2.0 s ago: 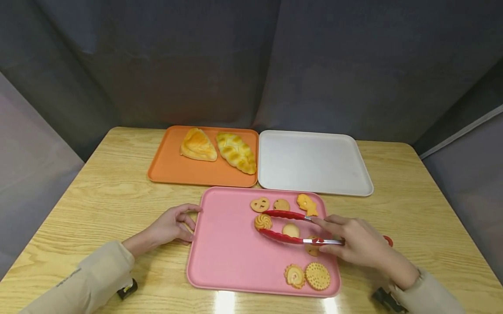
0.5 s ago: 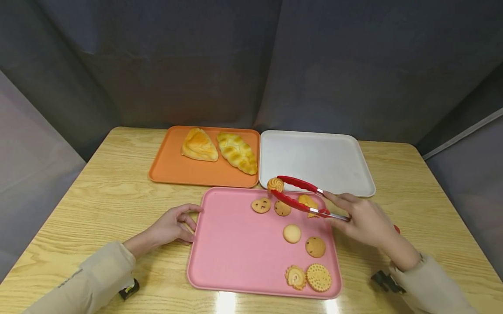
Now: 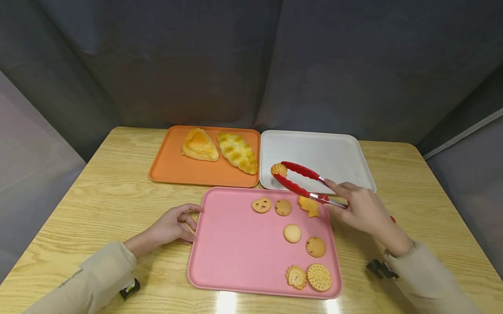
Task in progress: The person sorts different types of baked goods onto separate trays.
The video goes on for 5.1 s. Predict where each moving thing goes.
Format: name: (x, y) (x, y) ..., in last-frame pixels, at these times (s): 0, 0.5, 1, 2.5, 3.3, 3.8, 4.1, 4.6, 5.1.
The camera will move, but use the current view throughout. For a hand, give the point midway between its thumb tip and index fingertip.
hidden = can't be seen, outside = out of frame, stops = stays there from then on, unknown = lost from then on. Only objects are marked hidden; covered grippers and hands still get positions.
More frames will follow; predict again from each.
red and steel tongs: (326, 190) (323, 180) (319, 168) (307, 148) (308, 151) (317, 161) (323, 170) (335, 181) (346, 193)
small swirl cookie: (279, 170) (278, 159) (277, 148) (275, 136) (273, 141) stops
right hand: (330, 194) (326, 182) (321, 171) (311, 150) (313, 153) (322, 164) (326, 172) (337, 185) (346, 197)

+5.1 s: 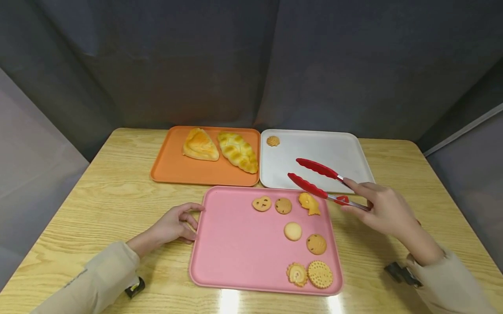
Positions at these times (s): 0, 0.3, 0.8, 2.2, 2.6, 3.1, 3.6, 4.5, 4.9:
red and steel tongs: (346, 191) (349, 198) (360, 213) (363, 224) (356, 220) (357, 219) (358, 218) (356, 211) (351, 204)
fish-shaped cookie: (309, 204) (309, 204) (309, 204) (309, 204) (309, 204) (309, 204) (306, 202) (305, 195) (301, 189)
right hand: (346, 195) (351, 202) (362, 216) (365, 227) (357, 223) (358, 222) (359, 222) (359, 215) (354, 208)

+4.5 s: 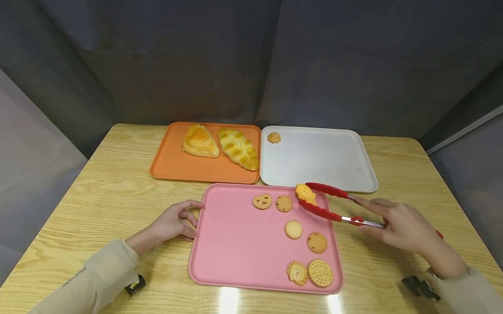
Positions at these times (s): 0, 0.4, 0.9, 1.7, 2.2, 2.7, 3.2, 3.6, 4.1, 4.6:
red and steel tongs: (358, 210) (353, 203) (343, 192) (329, 177) (320, 170) (313, 165) (311, 164) (314, 165) (318, 171) (323, 179)
fish-shaped cookie: (306, 194) (302, 187) (294, 177) (284, 163) (279, 158) (276, 153) stops
right hand: (361, 214) (356, 207) (347, 196) (333, 181) (325, 174) (319, 169) (317, 168) (319, 168) (323, 173) (329, 181)

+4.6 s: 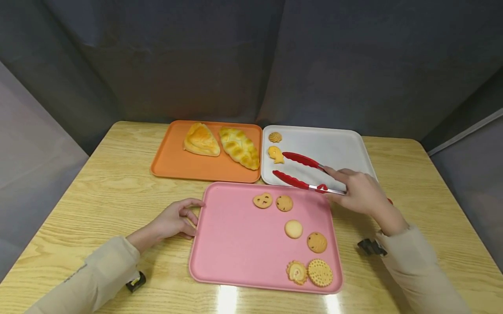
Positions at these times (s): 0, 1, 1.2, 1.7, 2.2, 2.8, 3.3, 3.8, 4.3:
red and steel tongs: (324, 179) (321, 198) (318, 201) (313, 206) (309, 207) (310, 207) (311, 206) (314, 201) (317, 190)
heart-shaped face cookie: (263, 200) (263, 200) (263, 200) (263, 200) (263, 200) (263, 200) (264, 198) (266, 192) (272, 177)
right hand: (329, 181) (326, 202) (323, 205) (316, 209) (312, 211) (315, 210) (316, 210) (318, 204) (323, 193)

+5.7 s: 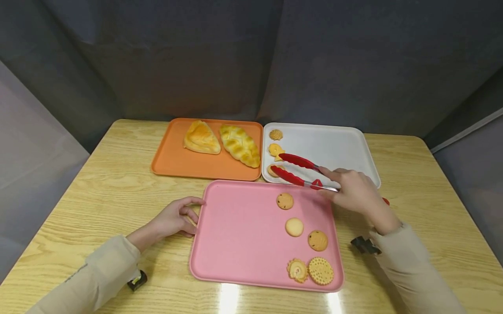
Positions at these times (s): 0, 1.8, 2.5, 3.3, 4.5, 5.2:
red and steel tongs: (319, 177) (338, 208) (332, 214) (335, 211) (340, 182) (336, 167)
small chocolate chip cookie: (285, 201) (285, 201) (285, 201) (287, 196) (295, 164) (296, 152)
right hand: (325, 180) (341, 212) (337, 218) (340, 215) (343, 186) (341, 171)

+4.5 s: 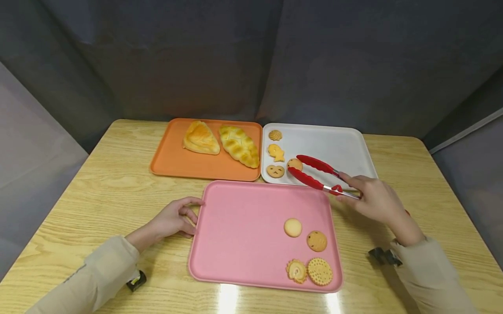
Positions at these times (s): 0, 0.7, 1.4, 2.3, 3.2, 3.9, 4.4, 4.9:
red and steel tongs: (340, 182) (335, 168) (336, 155) (326, 146) (336, 166) (341, 188) (343, 206) (345, 224)
small chocolate chip cookie: (295, 165) (295, 152) (299, 138) (295, 135) stops
right hand: (342, 186) (340, 171) (338, 157) (330, 149) (341, 170) (347, 194) (351, 210) (352, 227)

